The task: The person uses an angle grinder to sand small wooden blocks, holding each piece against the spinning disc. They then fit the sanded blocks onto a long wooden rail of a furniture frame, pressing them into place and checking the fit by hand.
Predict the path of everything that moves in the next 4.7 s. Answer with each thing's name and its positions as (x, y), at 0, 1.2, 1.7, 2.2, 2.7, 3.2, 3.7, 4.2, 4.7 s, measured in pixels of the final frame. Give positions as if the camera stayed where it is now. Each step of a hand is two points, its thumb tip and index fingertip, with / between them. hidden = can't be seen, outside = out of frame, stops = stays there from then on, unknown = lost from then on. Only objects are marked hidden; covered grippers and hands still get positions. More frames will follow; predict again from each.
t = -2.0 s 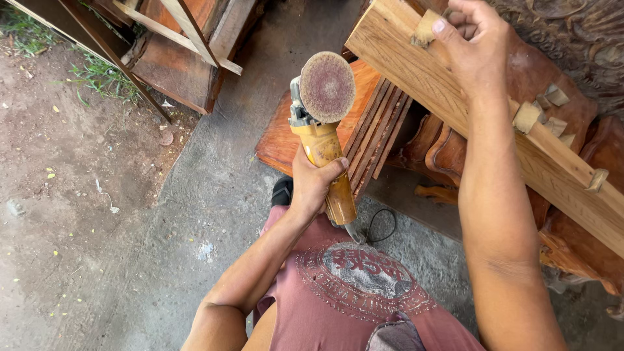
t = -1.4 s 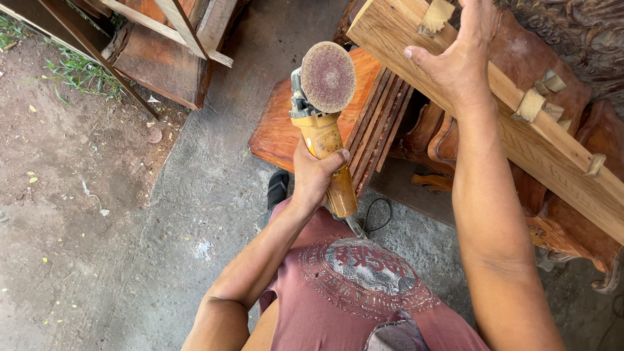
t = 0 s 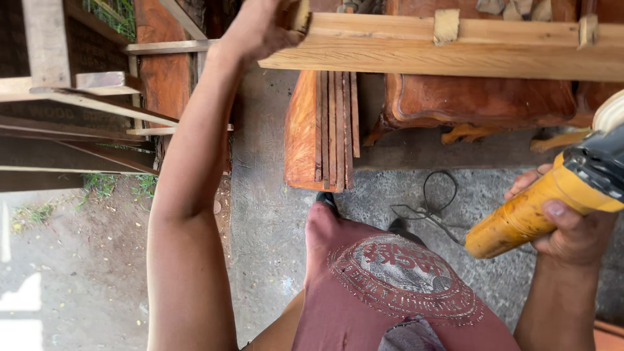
yellow angle grinder: (556, 195) (481, 244) (465, 269) (492, 241) (499, 250) (496, 234) (469, 218) (459, 213) (442, 201)
small pale wooden block: (298, 16) hidden (408, 156) stops
left hand: (304, 37)/outside (409, 173)/(401, 155) (445, 307)/(424, 272) (444, 246)/(446, 234) (439, 216)/(437, 212) (440, 225)/(443, 216) (433, 244)/(453, 245) (413, 204)/(411, 192) (407, 156)/(408, 151)
right hand: (548, 207)/(553, 183) (476, 247)/(470, 236) (471, 274)/(459, 260) (485, 238)/(491, 232) (498, 247)/(501, 243) (494, 231)/(495, 227) (464, 216)/(464, 211) (448, 214)/(453, 207) (431, 204)/(437, 195)

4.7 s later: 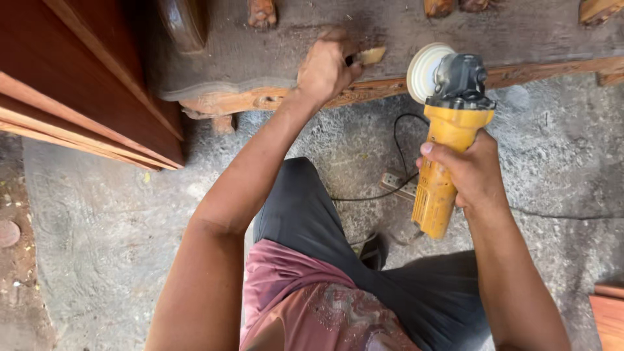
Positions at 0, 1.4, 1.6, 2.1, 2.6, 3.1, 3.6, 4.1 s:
yellow angle grinder: (449, 137) (439, 115) (453, 116) (444, 113) (438, 109) stops
left hand: (357, 63)/(358, 49) (361, 70)/(362, 62) (361, 71)/(363, 62) (360, 71)/(361, 64) stops
right hand: (427, 149)/(435, 126) (420, 124)/(422, 113) (431, 124)/(432, 112) (424, 122)/(425, 110) (420, 120)/(418, 106) (425, 125)/(424, 110) stops

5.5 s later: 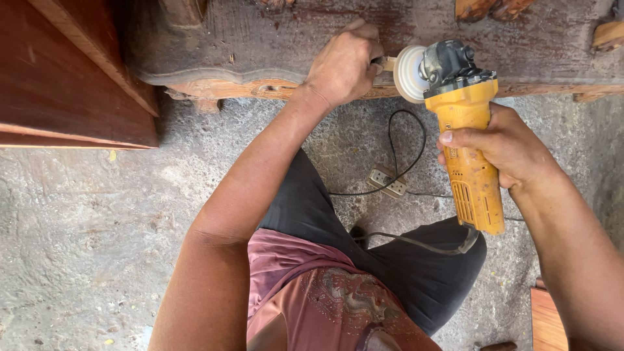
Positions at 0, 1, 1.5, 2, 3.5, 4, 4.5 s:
right hand: (446, 140)/(443, 124) (445, 138)/(441, 123) (455, 139)/(451, 124) (451, 138)/(446, 125) (435, 133)/(432, 117) (438, 136)/(434, 122) (453, 131)/(449, 117)

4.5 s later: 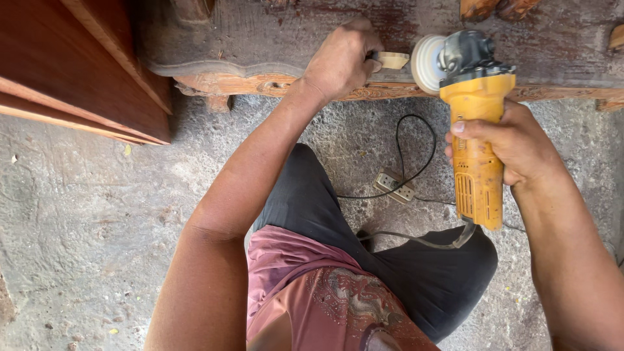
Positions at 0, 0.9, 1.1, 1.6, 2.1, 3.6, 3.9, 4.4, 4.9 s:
yellow angle grinder: (477, 123) (465, 120) (464, 119) (466, 121) (467, 121) (468, 119) (469, 121) (464, 123) (480, 146)
left hand: (377, 65)/(378, 57) (378, 65)/(377, 59) (378, 65)/(381, 56) (378, 66)/(380, 56) (377, 66)/(378, 58) (379, 66)/(382, 57) (377, 67)/(381, 56) (378, 65)/(377, 60) (376, 40)/(365, 47)
right hand: (457, 129)/(453, 116) (443, 131)/(440, 119) (443, 130)/(440, 119) (446, 134)/(442, 120) (448, 131)/(445, 117) (445, 132)/(443, 116) (448, 133)/(446, 117) (448, 134)/(444, 119) (459, 155)/(466, 130)

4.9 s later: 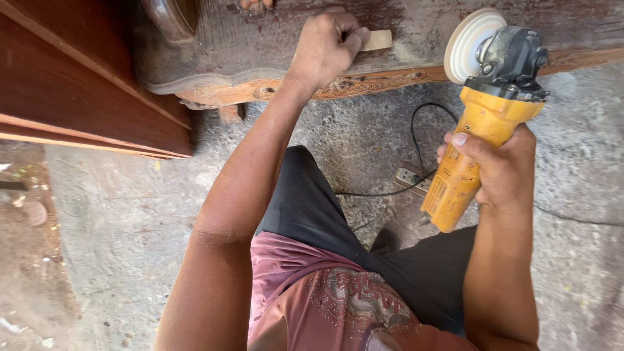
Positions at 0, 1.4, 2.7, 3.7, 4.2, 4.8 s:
yellow angle grinder: (485, 127) (515, 127) outside outside stops
small pale wooden block: (375, 40) (375, 41) (397, 59) (506, 185) hidden hidden
left hand: (363, 31)/(354, 40) (417, 208)/(446, 174) outside (303, 66)/(300, 53) unknown
right hand: (460, 139)/(467, 112) (480, 120)/(485, 108) (391, 55)/(393, 35) (514, 188)/(519, 173) unknown

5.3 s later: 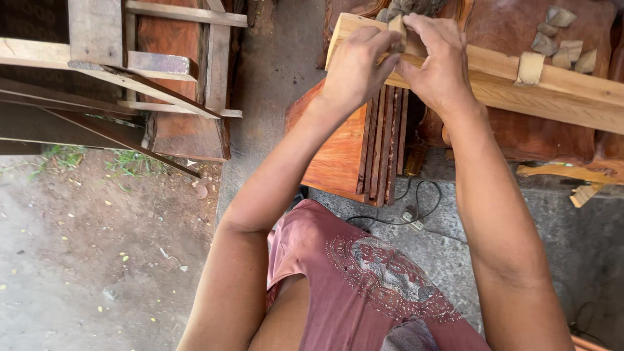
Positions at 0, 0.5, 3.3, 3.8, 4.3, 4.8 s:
small pale wooden block: (397, 32) (402, 37) (400, 46) (381, 41) (362, 35) (357, 22)
left hand: (394, 59)/(396, 33) (380, 58)/(382, 20) (400, 60)/(390, 40) unknown
right hand: (396, 64)/(408, 20) (398, 57)/(411, 31) (404, 62)/(410, 36) (388, 64)/(406, 35) unknown

